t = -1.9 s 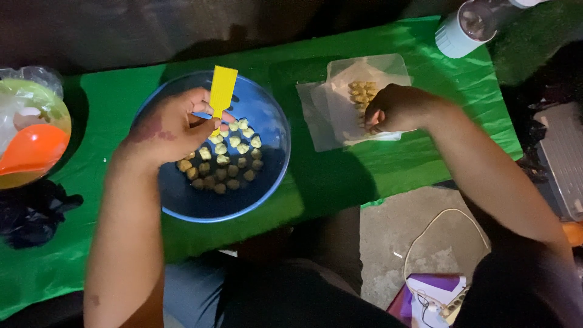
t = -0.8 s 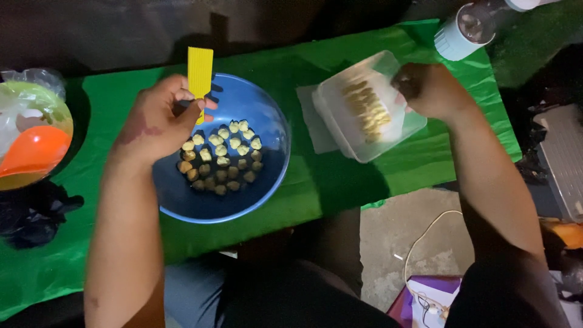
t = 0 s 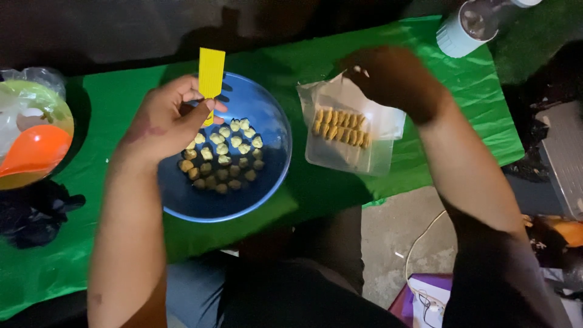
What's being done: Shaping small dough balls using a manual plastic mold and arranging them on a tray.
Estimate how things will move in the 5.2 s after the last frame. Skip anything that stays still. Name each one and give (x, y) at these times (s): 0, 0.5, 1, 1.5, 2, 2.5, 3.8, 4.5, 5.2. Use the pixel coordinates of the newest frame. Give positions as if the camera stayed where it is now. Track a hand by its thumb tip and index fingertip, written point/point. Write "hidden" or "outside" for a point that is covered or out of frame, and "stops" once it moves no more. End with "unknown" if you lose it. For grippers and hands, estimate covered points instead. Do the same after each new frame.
yellow ridged plastic mold: (210, 77) (173, 68) (181, 65) (172, 63) (173, 67) (184, 69) (174, 74) (178, 83) (185, 92)
clear plastic tray: (351, 128) (351, 128) (351, 128) (351, 128) (351, 130) (349, 120) (334, 109) stops
small dough piece: (224, 131) (224, 131) (222, 130) (205, 100) hidden hidden (179, 69) (186, 80) (189, 82)
left hand: (213, 102)/(221, 93) (183, 84)/(184, 84) (186, 86)/(189, 85) (177, 83)/(175, 69) (172, 85)/(177, 73) (185, 83)/(187, 72) (177, 89)/(178, 82) (181, 81)/(190, 100) (175, 77)/(188, 105)
right hand: (348, 68)/(340, 64) (227, 127)/(222, 131) (229, 133)/(213, 129) (210, 105)/(199, 110) (287, 152)/(280, 139) (351, 166)/(349, 160) (177, 60)/(173, 52) (181, 95)/(174, 73) (190, 85)/(185, 68)

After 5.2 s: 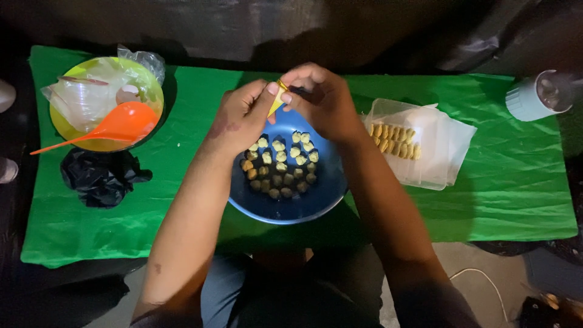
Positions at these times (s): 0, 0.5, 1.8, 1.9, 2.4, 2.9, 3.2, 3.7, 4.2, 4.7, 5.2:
yellow ridged plastic mold: (276, 100) (268, 104) (270, 108) (270, 108) (267, 99) (268, 107) (280, 109) (279, 114) (263, 104) stops
small dough piece: (281, 92) (279, 99) (283, 105) (284, 105) (280, 95) (279, 104) (286, 106) (285, 105) (276, 95) (277, 91) (283, 94)
left hand: (273, 86)/(275, 112) (279, 104)/(277, 115) (282, 105)/(281, 117) (285, 104)/(285, 114) (277, 103)/(272, 118) (285, 110)/(282, 117) (279, 104)/(281, 119) (278, 99)/(280, 119) (278, 103)/(272, 116) (283, 100)/(274, 116) (285, 105)/(280, 122)
right hand: (281, 95)/(282, 79) (286, 94)/(283, 84) (288, 94)/(285, 89) (287, 92)/(285, 88) (287, 97)/(278, 81) (288, 97)/(283, 91) (288, 93)/(282, 91) (287, 91)/(283, 90) (286, 96)/(280, 81) (291, 92)/(281, 77) (292, 89)/(286, 82)

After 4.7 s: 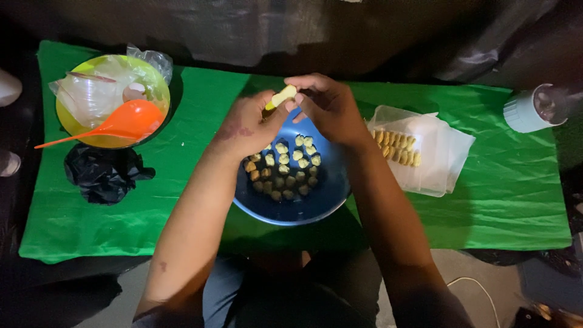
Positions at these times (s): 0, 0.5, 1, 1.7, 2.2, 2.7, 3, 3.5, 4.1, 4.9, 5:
yellow ridged plastic mold: (271, 105) (273, 106) (283, 112) (286, 117) (283, 110) (268, 103) (271, 105) (274, 102) (285, 108) (280, 109) (279, 110)
small dough piece: (284, 95) (290, 98) (293, 107) (293, 108) (290, 102) (286, 95) (289, 95) (292, 94) (296, 97) stops
right hand: (297, 97)/(288, 82) (298, 94)/(293, 87) (294, 101)/(290, 94) (295, 96)/(293, 92) (296, 94)/(289, 87) (294, 103)/(288, 80) (298, 102)/(292, 80) (295, 99)/(294, 78) (294, 106)/(290, 91) (297, 96)/(293, 92) (293, 103)/(291, 96)

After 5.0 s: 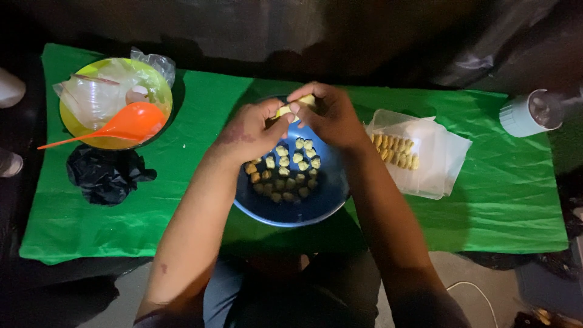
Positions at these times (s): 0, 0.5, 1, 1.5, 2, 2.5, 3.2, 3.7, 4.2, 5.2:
yellow ridged plastic mold: (281, 113) (290, 118) (292, 118) (293, 119) (290, 111) (280, 110) (283, 108) (282, 110) (279, 107) (282, 99)
small dough piece: (297, 105) (297, 107) (298, 109) (302, 104) (298, 100) (293, 102) (294, 101) (298, 104) (291, 102) (291, 92)
left hand: (292, 116)/(285, 131) (289, 111)/(292, 124) (287, 118)/(288, 130) (289, 109)/(288, 131) (281, 113)/(281, 127) (290, 117)/(279, 130) (286, 109)/(278, 128) (290, 109)/(284, 125) (288, 107)/(274, 128) (288, 109)/(271, 125)
right hand: (294, 106)/(292, 99) (294, 100)/(294, 95) (293, 105)/(294, 100) (294, 103)/(296, 98) (290, 110)/(291, 84) (297, 101)/(288, 79) (295, 105)/(289, 82) (289, 110)/(289, 98) (300, 94)/(297, 88) (299, 95)/(297, 70)

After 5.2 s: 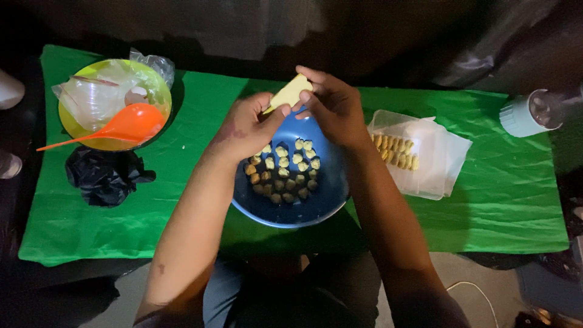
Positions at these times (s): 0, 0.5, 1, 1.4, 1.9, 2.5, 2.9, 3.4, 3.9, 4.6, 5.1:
yellow ridged plastic mold: (281, 100) (287, 97) (282, 107) (280, 103) (290, 98) (290, 99) (291, 110) (294, 115) (296, 113) (295, 111) (296, 108)
small dough piece: (291, 93) (293, 90) (294, 102) (291, 96) (295, 92) (293, 88) (294, 92) (300, 92) (302, 89) (299, 86) (333, 64)
left hand: (288, 109)/(270, 126) (281, 105)/(278, 125) (288, 106)/(274, 129) (286, 103)/(277, 126) (282, 102)/(281, 128) (289, 125)/(297, 115) (289, 138)/(300, 122) (292, 144)/(302, 130) (292, 144)/(302, 131) (292, 144)/(302, 129) (291, 139)/(301, 132)
right hand: (298, 96)/(297, 71) (306, 91)/(301, 70) (308, 91)/(301, 88) (294, 102)/(294, 84) (311, 88)/(304, 75) (282, 117)/(286, 87) (289, 103)/(289, 88) (294, 99)/(297, 73) (298, 94)/(307, 71) (310, 87)/(306, 78) (332, 72)/(334, 60)

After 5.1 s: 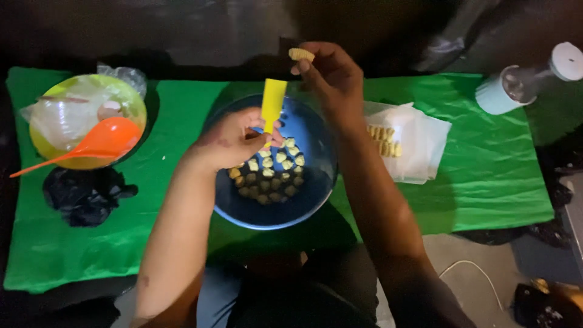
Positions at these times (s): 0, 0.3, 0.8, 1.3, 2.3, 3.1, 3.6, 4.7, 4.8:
yellow ridged plastic mold: (272, 103) (268, 102) (278, 97) (280, 98) (281, 99) (281, 98) (281, 98) (244, 69) (245, 73)
small dough piece: (302, 55) (367, 89) (403, 130) stops
left hand: (270, 135)/(280, 127) (260, 133)/(274, 127) (275, 132)/(279, 117) (279, 132)/(283, 118) (277, 132)/(285, 119) (277, 132)/(283, 118) (277, 132)/(283, 116) (251, 82)/(254, 82) (251, 88)/(256, 85)
right hand: (301, 63)/(302, 51) (359, 95)/(360, 85) (393, 129)/(399, 125) (401, 126)/(414, 128) (406, 125)/(414, 127) (410, 125)/(413, 128) (415, 133)/(414, 136) (270, 151)/(265, 155) (262, 147)/(256, 147)

